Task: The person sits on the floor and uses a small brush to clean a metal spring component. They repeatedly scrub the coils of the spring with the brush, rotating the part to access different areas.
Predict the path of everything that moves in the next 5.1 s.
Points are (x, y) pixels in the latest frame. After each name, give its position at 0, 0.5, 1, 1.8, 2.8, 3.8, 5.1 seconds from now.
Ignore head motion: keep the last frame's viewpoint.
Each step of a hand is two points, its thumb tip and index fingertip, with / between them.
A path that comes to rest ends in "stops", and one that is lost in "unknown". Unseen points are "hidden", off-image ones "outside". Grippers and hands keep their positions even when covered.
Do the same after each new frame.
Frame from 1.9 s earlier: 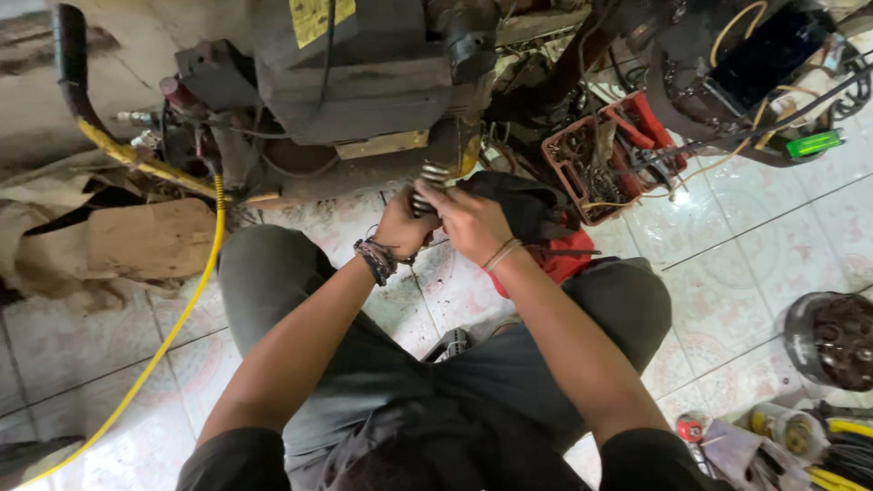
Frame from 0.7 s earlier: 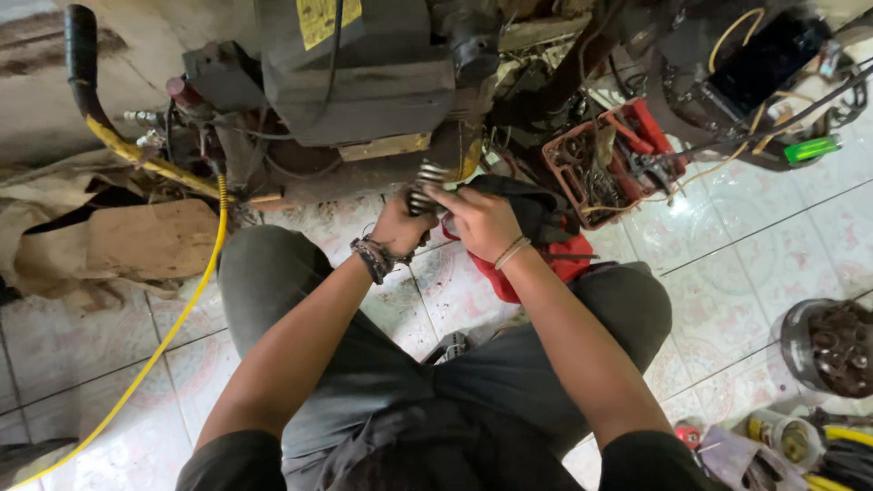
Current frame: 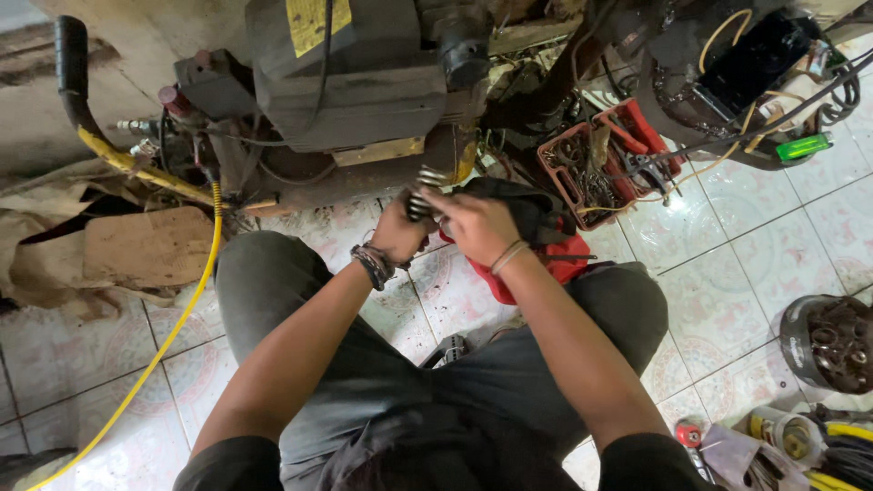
metal coil spring: (420, 203) (386, 188) (408, 202) (413, 204) (395, 196) (417, 204) (409, 204)
small cleaning brush: (416, 192) (440, 183) (422, 184) (410, 190) (435, 192) (411, 195) (430, 184)
left hand: (437, 217)/(431, 205) (403, 197)/(394, 184) (431, 210)/(428, 206) (425, 212)/(420, 203) (417, 202)/(409, 198) (432, 215)/(427, 208) (429, 208)/(425, 193)
right hand: (452, 217)/(423, 200) (477, 210)/(456, 191) (448, 210)/(419, 188) (441, 214)/(409, 195) (475, 210)/(448, 191) (448, 217)/(419, 198) (463, 205)/(434, 188)

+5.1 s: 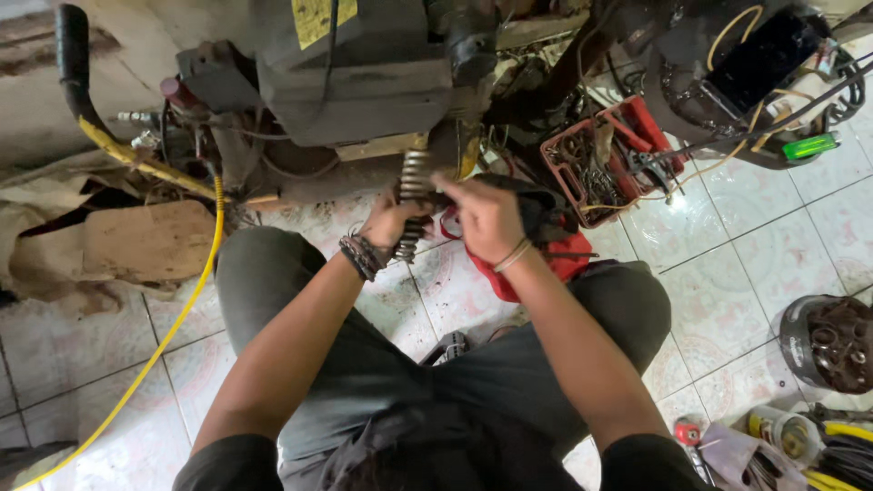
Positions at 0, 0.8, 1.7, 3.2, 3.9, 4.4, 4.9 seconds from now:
metal coil spring: (412, 199) (420, 203) (410, 203) (425, 219) (402, 195) (412, 201) (415, 199)
small cleaning brush: (434, 179) (417, 188) (443, 174) (452, 175) (457, 162) (406, 191) (423, 194)
left hand: (432, 203)/(428, 188) (439, 213)/(433, 199) (425, 215)/(423, 199) (436, 230)/(441, 221) (414, 205)/(417, 201) (430, 204)/(427, 213) (433, 213)/(429, 199)
right hand: (466, 200)/(437, 184) (446, 205)/(423, 193) (475, 192)/(450, 177) (490, 195)/(457, 177) (486, 188)/(462, 166) (445, 214)/(417, 199) (456, 217)/(430, 199)

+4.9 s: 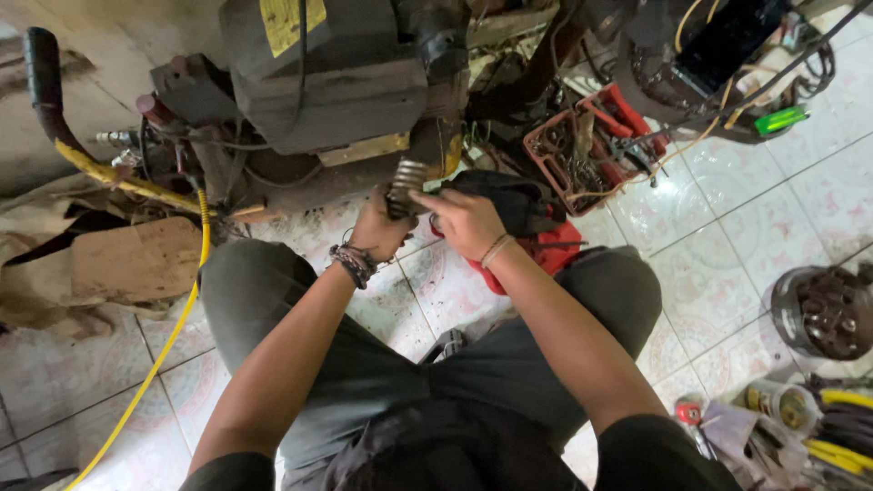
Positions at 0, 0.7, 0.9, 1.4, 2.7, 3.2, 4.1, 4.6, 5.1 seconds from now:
metal coil spring: (400, 199) (389, 197) (386, 188) (401, 198) (395, 195) (397, 198) (379, 186) (390, 190) (400, 199)
small cleaning brush: (408, 194) (397, 188) (412, 181) (400, 193) (409, 181) (397, 191) (408, 174) (407, 184) (407, 174)
left hand: (419, 212)/(414, 199) (409, 204)/(399, 214) (402, 202)/(389, 183) (421, 219)/(408, 203) (410, 206)/(396, 199) (421, 208)/(397, 204) (392, 195)/(374, 178) (409, 209)/(403, 196) (413, 217)/(409, 199)
right hand: (442, 214)/(415, 198) (433, 213)/(405, 192) (437, 208)/(408, 185) (436, 212)/(406, 198) (431, 201)/(404, 187) (429, 205)/(402, 194) (442, 196)/(412, 182) (442, 201)/(412, 188) (445, 188)/(412, 179)

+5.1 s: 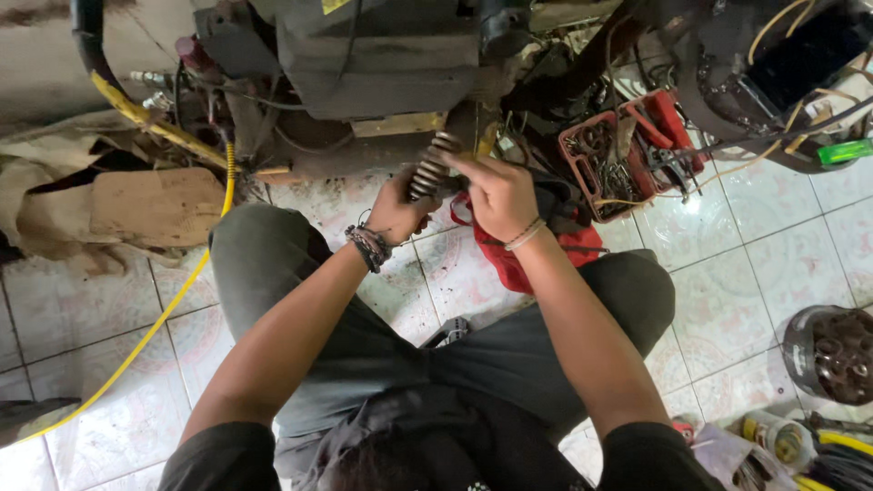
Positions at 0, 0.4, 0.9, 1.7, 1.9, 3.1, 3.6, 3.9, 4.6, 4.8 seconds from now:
metal coil spring: (427, 179) (421, 177) (423, 174) (406, 167) (418, 174) (427, 177) (427, 170) (422, 167) stops
small cleaning brush: (439, 154) (432, 167) (416, 173) (456, 156) (422, 160) (450, 164) (449, 160) (445, 148) (456, 147) (452, 154)
left hand: (437, 199)/(435, 179) (439, 196)/(433, 184) (432, 197)/(430, 194) (421, 185)/(418, 174) (436, 188)/(424, 169) (444, 197)/(437, 180) (440, 184)/(435, 169) (449, 182)/(433, 164) (440, 186)/(427, 183) (437, 186)/(428, 174)
right hand: (476, 173)/(444, 160) (472, 185)/(438, 173) (455, 190)/(422, 175) (491, 177)/(464, 159) (462, 181)/(433, 163) (481, 182)/(449, 165) (471, 184)/(450, 167) (475, 178)/(448, 157) (493, 178)/(465, 152) (473, 177)/(452, 158)

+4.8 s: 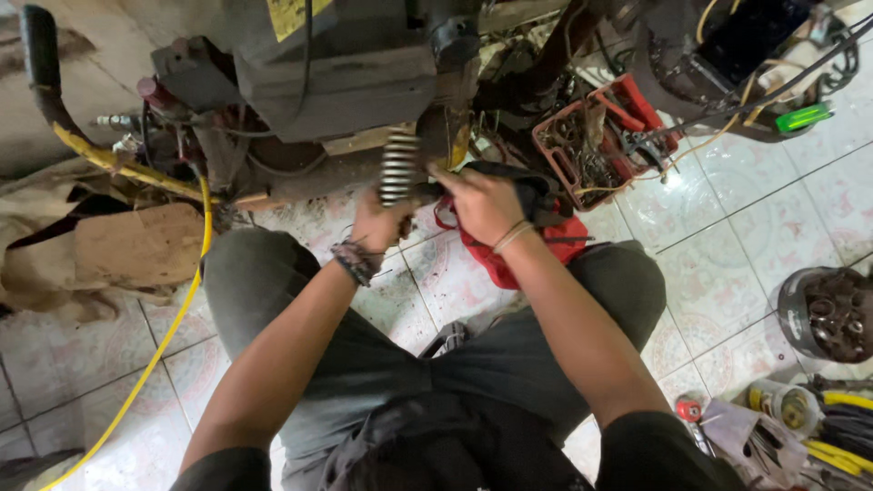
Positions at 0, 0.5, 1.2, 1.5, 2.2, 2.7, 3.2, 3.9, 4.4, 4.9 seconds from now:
small cleaning brush: (430, 168) (437, 150) (441, 157) (440, 171) (430, 175) (405, 177) (416, 180) (422, 184) (412, 165) (421, 178)
right hand: (453, 188)/(429, 172) (470, 174)/(440, 153) (476, 180)/(449, 162) (468, 187)/(448, 175) (460, 194)/(432, 179) (441, 200)/(409, 182) (449, 198)/(418, 183) stops

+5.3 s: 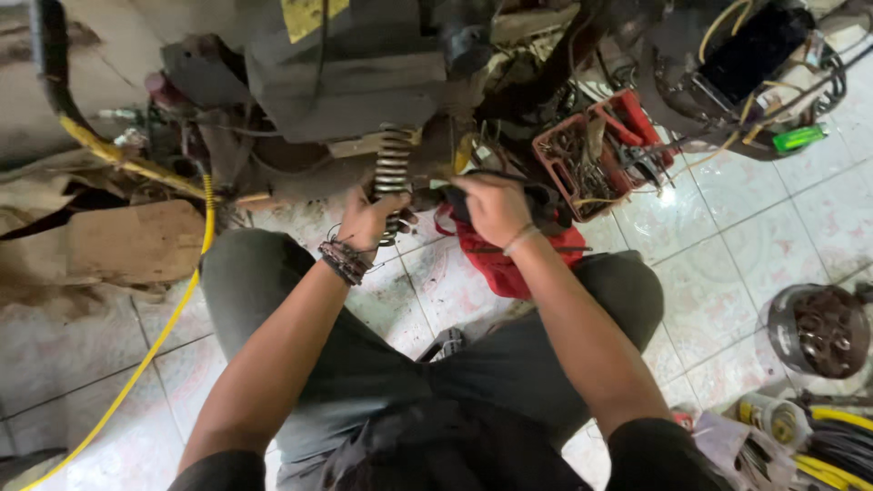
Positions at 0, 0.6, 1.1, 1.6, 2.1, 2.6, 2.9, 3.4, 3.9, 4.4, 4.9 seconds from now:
small cleaning brush: (441, 183) (408, 174) (445, 165) (410, 161) (428, 177) (421, 155) (424, 151) (403, 175) (438, 156) (400, 162) (418, 179)
left hand: (415, 192)/(408, 176) (422, 195)/(408, 180) (408, 192)/(398, 175) (415, 198)/(414, 187) (401, 187)/(402, 181) (419, 196)/(407, 185) (403, 191)/(403, 184) (420, 196)/(406, 182) (397, 188)/(398, 171) (416, 201)/(400, 182) (425, 203)/(404, 180)
right hand: (465, 187)/(441, 175) (440, 194)/(412, 179) (473, 183)/(450, 165) (441, 189)/(413, 170) (457, 186)/(436, 170) (450, 182)/(427, 165) (460, 183)/(433, 164) (437, 197)/(408, 182) (468, 181)/(446, 167) (439, 192)/(411, 173) (447, 198)/(421, 186)

